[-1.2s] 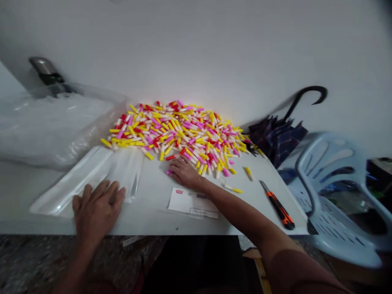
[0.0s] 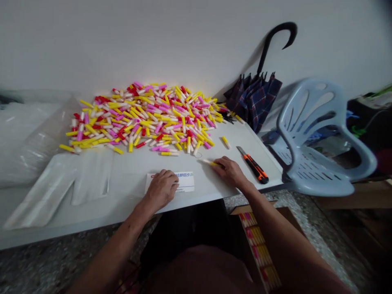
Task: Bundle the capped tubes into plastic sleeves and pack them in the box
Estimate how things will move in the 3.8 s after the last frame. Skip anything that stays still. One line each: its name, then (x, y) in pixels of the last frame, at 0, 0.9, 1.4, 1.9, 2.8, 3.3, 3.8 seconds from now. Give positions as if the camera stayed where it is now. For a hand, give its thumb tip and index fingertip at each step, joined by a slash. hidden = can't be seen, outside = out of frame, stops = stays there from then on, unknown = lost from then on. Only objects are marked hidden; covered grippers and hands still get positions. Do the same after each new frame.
clear plastic sleeve: (147, 184) hidden hidden hidden hidden (152, 187) (154, 188)
yellow-capped tube: (211, 164) (210, 172) (197, 180) (183, 183) (180, 186) (178, 191) (177, 190)
right hand: (213, 165)/(212, 165) (214, 176)/(215, 177) (200, 183)/(203, 185) (189, 186)/(187, 188) (184, 191)/(182, 179) (181, 191)/(178, 181) (226, 140)/(227, 135)

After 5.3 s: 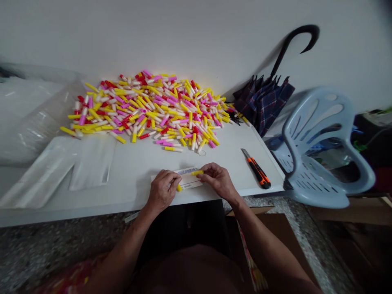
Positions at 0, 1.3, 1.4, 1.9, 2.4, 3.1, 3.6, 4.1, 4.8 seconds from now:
yellow-capped tube: (194, 174) (182, 186) (182, 185) (180, 187) (178, 187) (178, 187) (178, 187) hidden hidden
yellow-capped tube: (202, 145) (202, 145) (202, 145) (202, 145) (204, 152) (184, 180) (183, 181) (179, 187) (178, 188)
right hand: (199, 174)/(202, 171) (190, 183)/(186, 173) (189, 184)/(185, 173) (204, 155)/(198, 150) (205, 155)/(204, 155) (191, 181)/(189, 178) (190, 188)/(182, 169) (183, 191)/(177, 168) (197, 144)/(200, 140)

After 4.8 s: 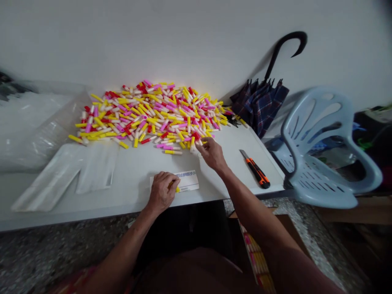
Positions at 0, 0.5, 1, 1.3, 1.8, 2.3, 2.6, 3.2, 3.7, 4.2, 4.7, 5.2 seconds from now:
yellow-capped tube: (192, 145) (198, 152) (189, 177) (183, 182) (182, 184) (181, 186) (179, 188) stops
red-capped tube: hidden hidden hidden hidden hidden hidden hidden hidden (206, 141) (188, 174) (187, 175) (181, 181)
right hand: (195, 147)/(198, 143) (198, 147)/(203, 144) (194, 182)/(194, 182) (191, 186)/(187, 187) (188, 185)/(188, 185) (185, 189)/(179, 175) (183, 189)/(177, 172) (199, 141)/(201, 137) (204, 143)/(205, 137) (193, 179)/(193, 177) (192, 180)/(190, 177) (187, 185)/(185, 185)

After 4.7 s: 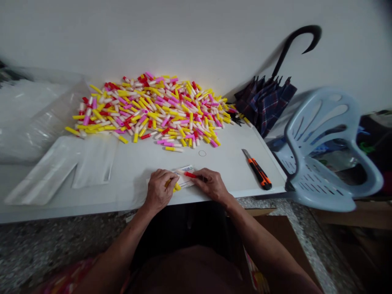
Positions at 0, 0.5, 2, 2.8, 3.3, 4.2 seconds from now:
red-capped tube: (187, 173) (181, 179) (178, 185) stops
pink-capped tube: hidden hidden hidden hidden (190, 141) (180, 179)
right hand: (193, 179)/(190, 175) (187, 184)/(184, 184) (182, 190)/(176, 166) (188, 165)/(184, 156) (191, 142)/(191, 142) (188, 184)/(184, 185)

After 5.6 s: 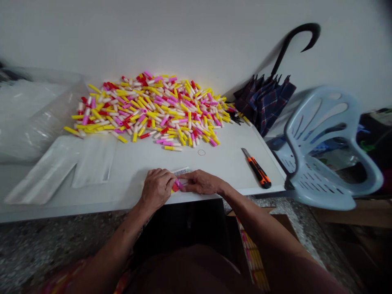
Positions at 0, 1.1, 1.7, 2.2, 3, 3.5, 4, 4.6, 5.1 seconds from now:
red-capped tube: hidden hidden (196, 133) (200, 159) (184, 175) (179, 179) (178, 180) (174, 184) (174, 184)
right hand: (182, 189)/(172, 179) (176, 190)/(171, 187) (196, 136)/(195, 133) (204, 157)/(204, 152) (192, 182)/(186, 179) (186, 183)/(180, 181) (184, 185)/(177, 184) (181, 188)/(174, 189) (179, 195)/(170, 185)

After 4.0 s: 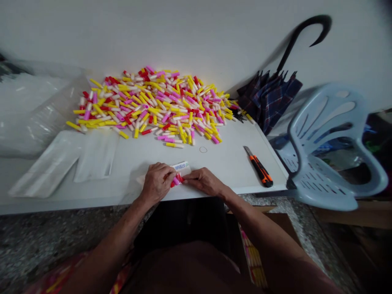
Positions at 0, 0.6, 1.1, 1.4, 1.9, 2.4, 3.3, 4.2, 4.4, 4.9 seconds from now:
white printed card: (177, 171) (176, 173) (177, 172) (174, 168) (178, 168) (177, 167) (218, 158) stops
clear plastic sleeve: (143, 184) (142, 184) (141, 184) (141, 183) (146, 179) (159, 186) (173, 187) (348, 256) (356, 280) (342, 282)
yellow-capped tube: hidden hidden (137, 184) (136, 185) (141, 181) (148, 195) (171, 205) (330, 265) hidden hidden
yellow-capped tube: hidden hidden hidden hidden hidden (154, 191) (172, 198) (334, 261) hidden hidden
yellow-capped tube: hidden hidden hidden hidden hidden (158, 187) (172, 192) (338, 257) hidden hidden
yellow-capped tube: hidden hidden hidden hidden hidden (162, 184) (172, 187) (342, 255) hidden hidden
red-capped tube: hidden hidden hidden hidden hidden (168, 181) (173, 181) (352, 253) (358, 282) hidden
pink-capped tube: (175, 180) (173, 183) (172, 184) (170, 181) (175, 179) (172, 177) (174, 174) (362, 253) (365, 281) hidden
red-capped tube: (179, 176) (175, 180) (175, 180) (173, 177) (178, 174) (178, 176) (176, 168) (377, 253) (371, 281) hidden
left hand: (176, 172)/(175, 175) (175, 172)/(174, 176) (175, 172)/(174, 176) (172, 169)/(172, 172) (177, 168)/(177, 170) (182, 173)/(178, 175) (177, 165)/(175, 171) (249, 192)/(243, 186) (241, 197)/(235, 192) (246, 212)/(238, 204)
right hand: (184, 182)/(178, 180) (182, 185)/(175, 186) (179, 192)/(171, 181) (177, 192)/(171, 176) (187, 160)/(192, 167) (186, 161)/(187, 167) (212, 157)/(209, 159) outside outside/(370, 290) outside

